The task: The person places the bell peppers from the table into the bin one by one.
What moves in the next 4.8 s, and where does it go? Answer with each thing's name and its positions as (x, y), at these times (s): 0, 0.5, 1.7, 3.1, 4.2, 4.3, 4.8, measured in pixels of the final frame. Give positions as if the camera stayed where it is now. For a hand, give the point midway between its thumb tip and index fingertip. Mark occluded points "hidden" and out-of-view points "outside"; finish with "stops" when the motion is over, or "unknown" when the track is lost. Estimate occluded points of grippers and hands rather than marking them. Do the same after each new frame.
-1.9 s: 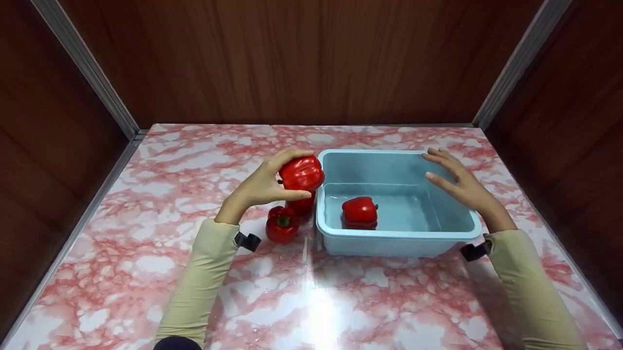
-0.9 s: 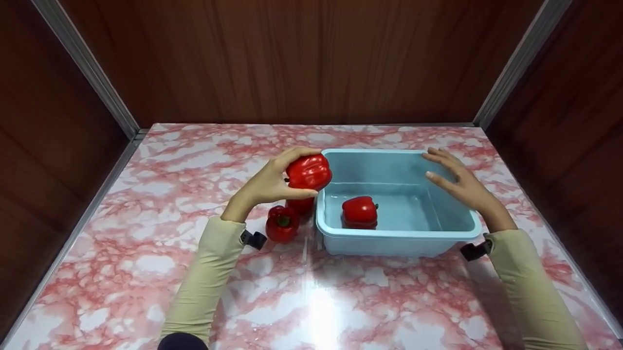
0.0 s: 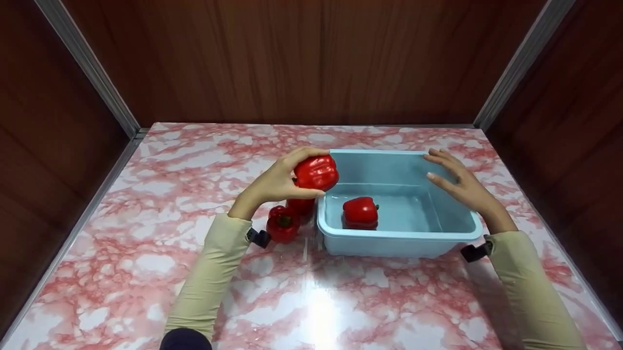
red bell pepper: (316, 172) (317, 171) (321, 166) (332, 163) (341, 160) stops
left hand: (331, 171) (332, 169) (336, 164) (347, 161) (356, 157) stops

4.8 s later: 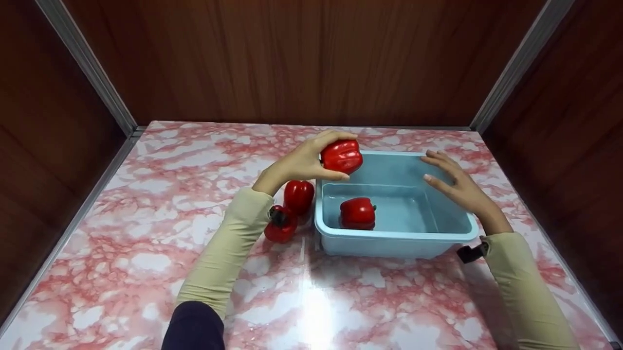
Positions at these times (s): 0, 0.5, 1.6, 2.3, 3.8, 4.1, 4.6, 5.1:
red bell pepper: (342, 157) (346, 156) (352, 153) (355, 153) (350, 197) stops
left hand: (358, 156) (363, 155) (368, 152) (372, 151) (361, 152) (355, 153) (346, 156) (343, 157)

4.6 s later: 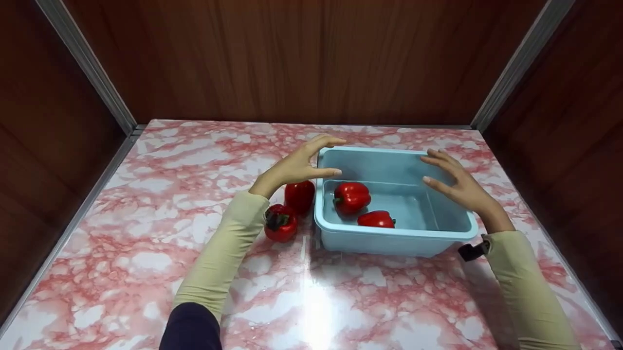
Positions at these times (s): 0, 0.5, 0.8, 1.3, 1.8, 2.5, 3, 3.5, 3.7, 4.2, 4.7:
left hand: (347, 155) (344, 156) (339, 159) (334, 162) (330, 165) (324, 169) (319, 173) (316, 176) (314, 178) (312, 180) (312, 184)

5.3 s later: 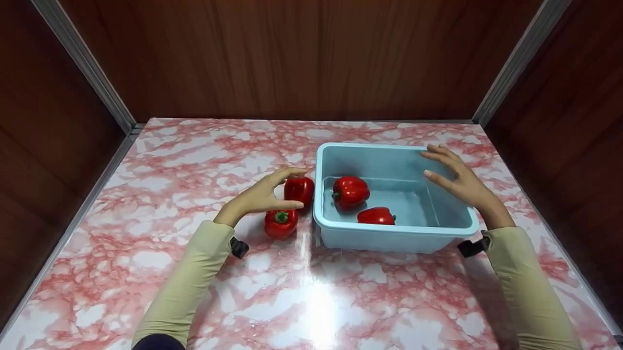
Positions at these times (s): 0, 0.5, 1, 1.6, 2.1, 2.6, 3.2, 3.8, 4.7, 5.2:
left hand: (309, 185) (306, 188) (303, 192) (300, 196) (300, 200) (300, 205) (297, 209) (294, 211) (291, 215) (290, 215)

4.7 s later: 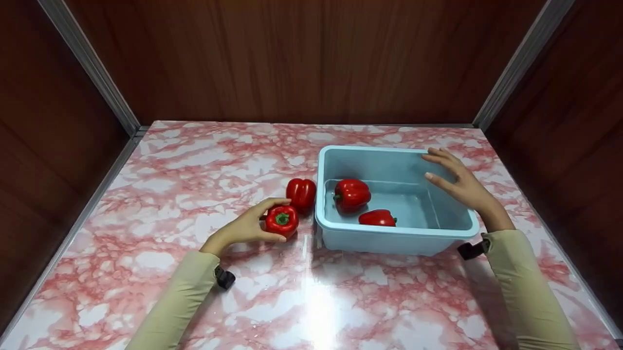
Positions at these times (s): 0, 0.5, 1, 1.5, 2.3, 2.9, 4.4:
red bell pepper: (282, 222) (281, 221) (280, 221) (279, 221) (279, 216) (283, 209) (288, 194)
left hand: (292, 217) (292, 217) (291, 218) (290, 217) (289, 212) (295, 205) (298, 191)

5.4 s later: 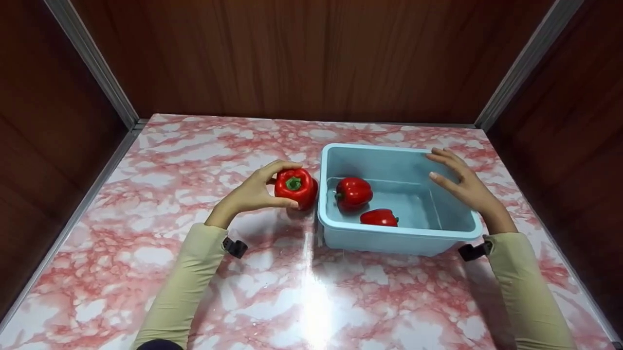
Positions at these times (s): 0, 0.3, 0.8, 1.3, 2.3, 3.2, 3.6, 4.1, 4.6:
red bell pepper: (294, 187) (292, 185) (295, 182) (295, 179) (297, 173) (301, 169) (304, 168) (308, 167) (311, 163)
left hand: (304, 183) (302, 182) (305, 178) (305, 175) (307, 169) (312, 167) (314, 166) (319, 163) (322, 160)

